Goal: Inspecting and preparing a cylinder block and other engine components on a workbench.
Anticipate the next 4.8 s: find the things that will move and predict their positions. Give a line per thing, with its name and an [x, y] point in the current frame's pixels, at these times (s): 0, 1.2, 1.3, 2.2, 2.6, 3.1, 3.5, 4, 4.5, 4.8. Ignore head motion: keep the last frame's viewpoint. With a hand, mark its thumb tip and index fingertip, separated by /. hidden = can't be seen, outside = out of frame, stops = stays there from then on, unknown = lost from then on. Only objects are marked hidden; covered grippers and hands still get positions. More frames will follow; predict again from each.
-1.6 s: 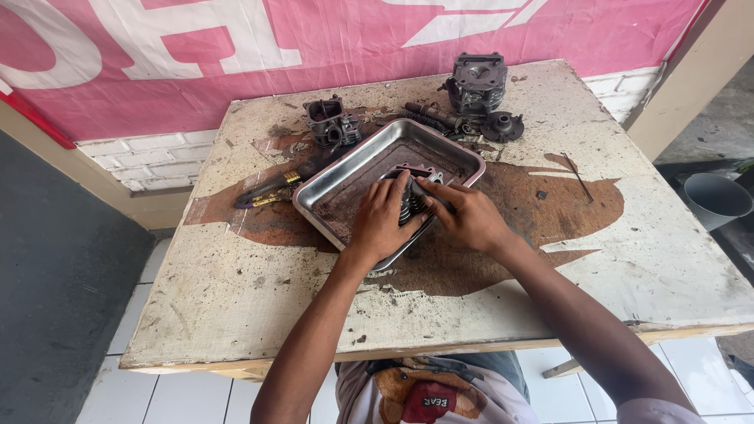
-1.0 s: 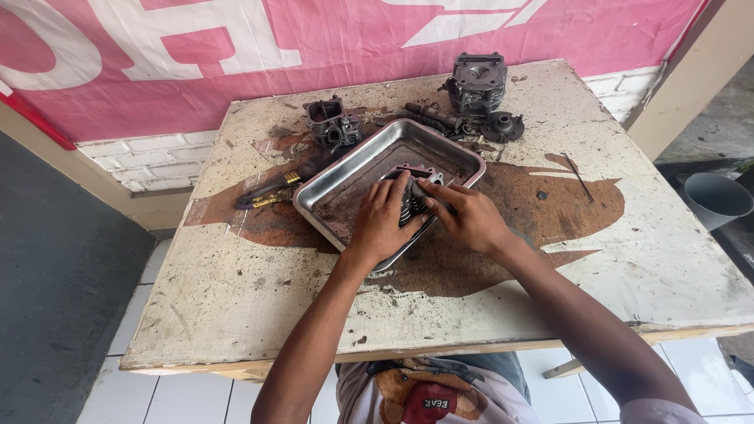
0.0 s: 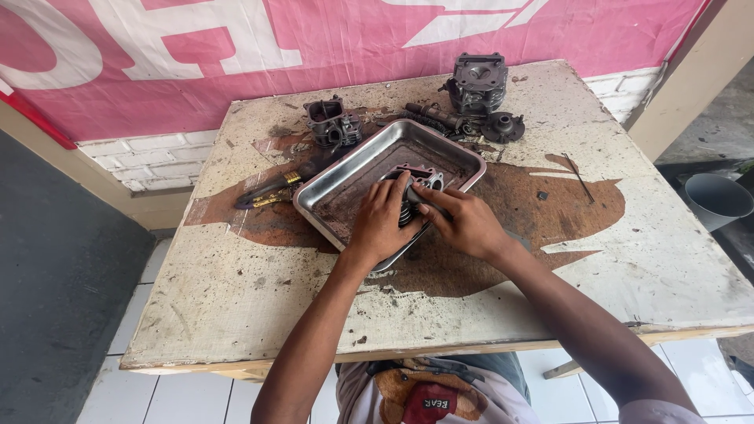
left hand: [421, 220]/[406, 175] [460, 253]/[427, 170] [456, 251]/[422, 167] [423, 219]/[402, 176] stops
right hand: [422, 210]/[415, 194] [429, 204]/[422, 191] [427, 204]/[421, 189] [423, 208]/[416, 190] [422, 209]/[414, 189] [426, 205]/[418, 183] [423, 206]/[414, 185] [425, 204]/[418, 182] [430, 201]/[423, 179] [421, 206]/[411, 190]

